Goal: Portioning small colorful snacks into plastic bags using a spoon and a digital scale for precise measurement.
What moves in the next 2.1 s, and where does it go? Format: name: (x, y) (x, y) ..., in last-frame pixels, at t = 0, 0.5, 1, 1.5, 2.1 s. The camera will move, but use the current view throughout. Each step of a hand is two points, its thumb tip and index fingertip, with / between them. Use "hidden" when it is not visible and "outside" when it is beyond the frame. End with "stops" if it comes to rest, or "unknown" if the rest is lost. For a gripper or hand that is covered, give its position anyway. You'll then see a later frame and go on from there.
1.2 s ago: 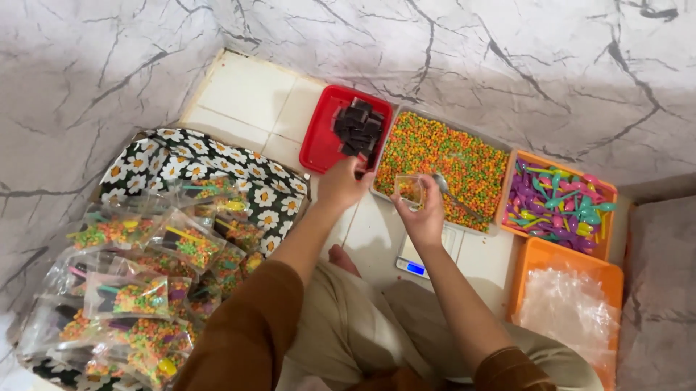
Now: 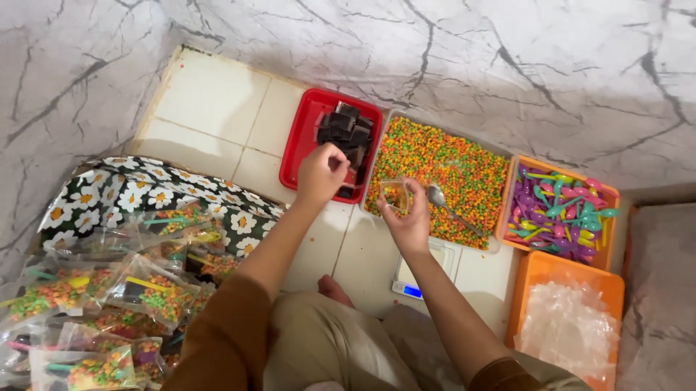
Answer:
small clear plastic bag of colorful snacks: (395, 198) (419, 273) (440, 379) outside outside
dark chocolate piece: (334, 164) (394, 265) (437, 367) outside hidden
left hand: (349, 168)/(343, 161) (412, 281)/(415, 253) (441, 371)/(443, 313) outside outside
right hand: (377, 203)/(404, 179) (394, 276)/(423, 246) (411, 380)/(445, 360) outside outside

